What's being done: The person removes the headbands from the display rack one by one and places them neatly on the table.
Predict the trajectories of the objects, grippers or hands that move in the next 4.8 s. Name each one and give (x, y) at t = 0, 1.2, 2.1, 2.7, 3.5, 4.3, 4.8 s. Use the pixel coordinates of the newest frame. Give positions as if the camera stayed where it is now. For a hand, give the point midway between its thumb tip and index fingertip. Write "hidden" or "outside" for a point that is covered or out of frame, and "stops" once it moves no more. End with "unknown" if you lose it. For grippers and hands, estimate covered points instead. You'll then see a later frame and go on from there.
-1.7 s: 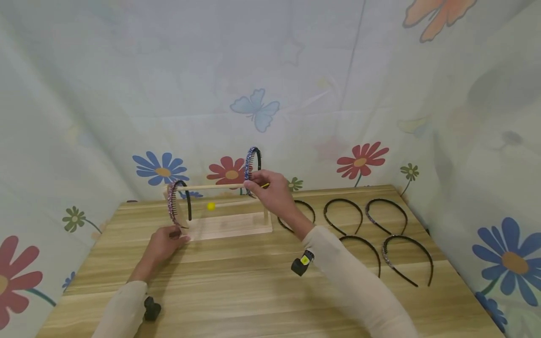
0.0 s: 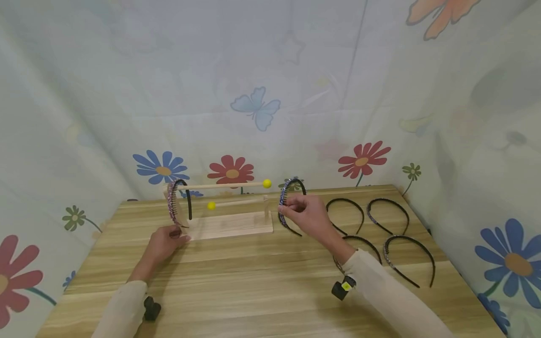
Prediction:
black headband with blue beads: (292, 197) (305, 236) (307, 253) stops
right hand: (275, 206) (288, 240) (287, 251) (282, 253) (281, 257) (262, 226) (217, 216)

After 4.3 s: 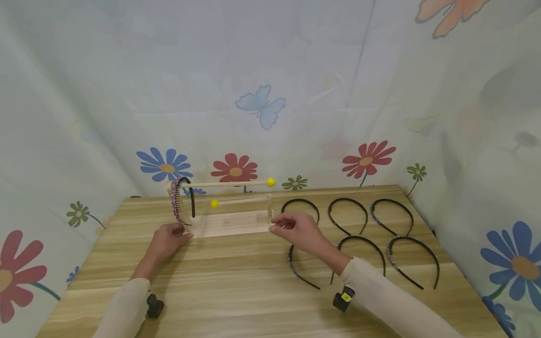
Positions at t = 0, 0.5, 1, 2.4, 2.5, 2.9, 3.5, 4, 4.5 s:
black headband with pink beads: (182, 198) (182, 198) (182, 198) (185, 191) (186, 189) (194, 179) (204, 172) (218, 167) (243, 164)
right hand: (265, 225) (221, 214) (185, 209) (177, 204) (179, 203) (187, 193) (197, 186) (212, 182) (235, 177)

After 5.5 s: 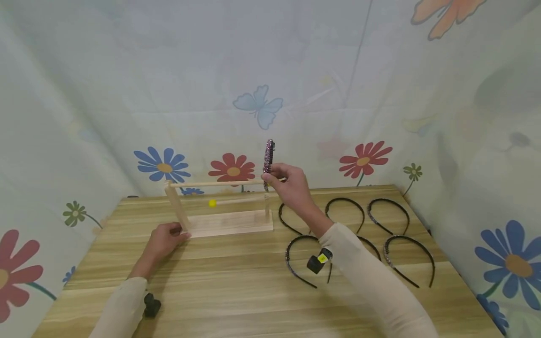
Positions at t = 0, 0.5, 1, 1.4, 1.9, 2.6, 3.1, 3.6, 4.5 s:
black headband with pink beads: (269, 162) (275, 167) (279, 184) (275, 201) (267, 223) (263, 244) (260, 251) (259, 255) (260, 259)
right hand: (259, 172) (261, 176) (261, 188) (257, 204) (247, 227) (242, 245) (238, 250) (234, 253) (233, 259)

